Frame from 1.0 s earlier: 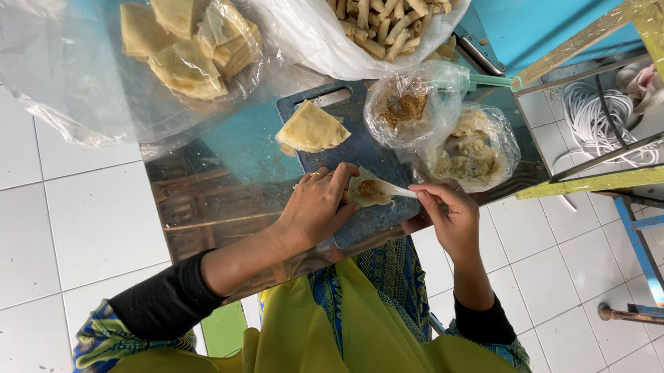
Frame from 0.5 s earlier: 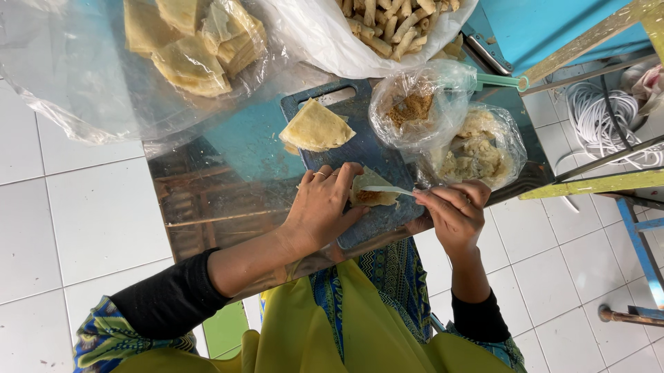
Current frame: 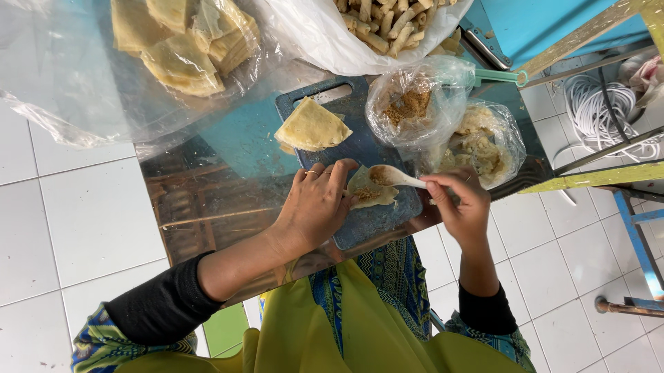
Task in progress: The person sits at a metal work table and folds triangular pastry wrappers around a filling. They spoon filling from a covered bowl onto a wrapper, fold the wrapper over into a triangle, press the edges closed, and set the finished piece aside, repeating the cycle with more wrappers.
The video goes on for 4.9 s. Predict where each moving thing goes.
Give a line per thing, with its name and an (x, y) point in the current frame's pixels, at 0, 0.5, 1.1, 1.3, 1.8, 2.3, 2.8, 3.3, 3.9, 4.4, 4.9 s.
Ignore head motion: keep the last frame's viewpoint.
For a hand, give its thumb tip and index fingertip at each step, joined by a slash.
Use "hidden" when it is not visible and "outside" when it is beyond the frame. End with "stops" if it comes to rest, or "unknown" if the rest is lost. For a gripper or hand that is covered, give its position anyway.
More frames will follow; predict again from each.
white plastic spoon: (398, 178) (430, 106) (424, 111) stops
pastry wrapper with brown filling: (369, 190) (372, 189) (367, 190) (367, 191) (361, 186) (362, 186) (363, 180) (363, 182) (363, 180) (362, 183) outside
left hand: (352, 200)/(352, 166) (351, 202)/(363, 165) (349, 216)/(357, 195) (351, 208)/(356, 201) (350, 190)/(350, 181) (361, 205)/(349, 189) (360, 183)/(349, 177) (358, 187)/(345, 183) (356, 185)/(351, 181) (355, 172)/(349, 157) (310, 127)/(296, 106)
right hand: (428, 183)/(426, 178) (432, 141)/(446, 125) (377, 202)/(387, 188) (374, 212)/(376, 199) (371, 190)/(373, 179) (373, 199)/(375, 189) (375, 181)/(374, 177) (372, 181)/(376, 177) (381, 184)/(371, 175) (386, 193)/(373, 179) outside

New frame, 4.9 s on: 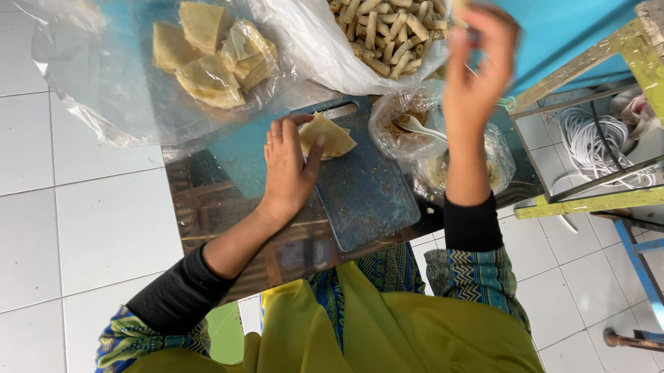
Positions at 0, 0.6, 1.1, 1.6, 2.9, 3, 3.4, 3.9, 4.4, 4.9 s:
thin triangular pastry wrapper: (327, 136) (311, 129) (347, 105) (359, 201) (368, 203) stops
left hand: (320, 141)/(307, 121) (305, 137)/(295, 121) (301, 143)/(314, 131) (352, 188)/(341, 174) (352, 213)/(337, 191) (353, 214)/(337, 193) stops
right hand: (455, 28)/(466, 14) (320, 146)/(320, 136) (360, 85)/(361, 86) (372, 222)/(374, 198) (468, 194)/(464, 182) (468, 195)/(462, 185) (444, 201)/(453, 189) (448, 196)/(460, 191) (446, 203)/(467, 176) (448, 201)/(453, 198)

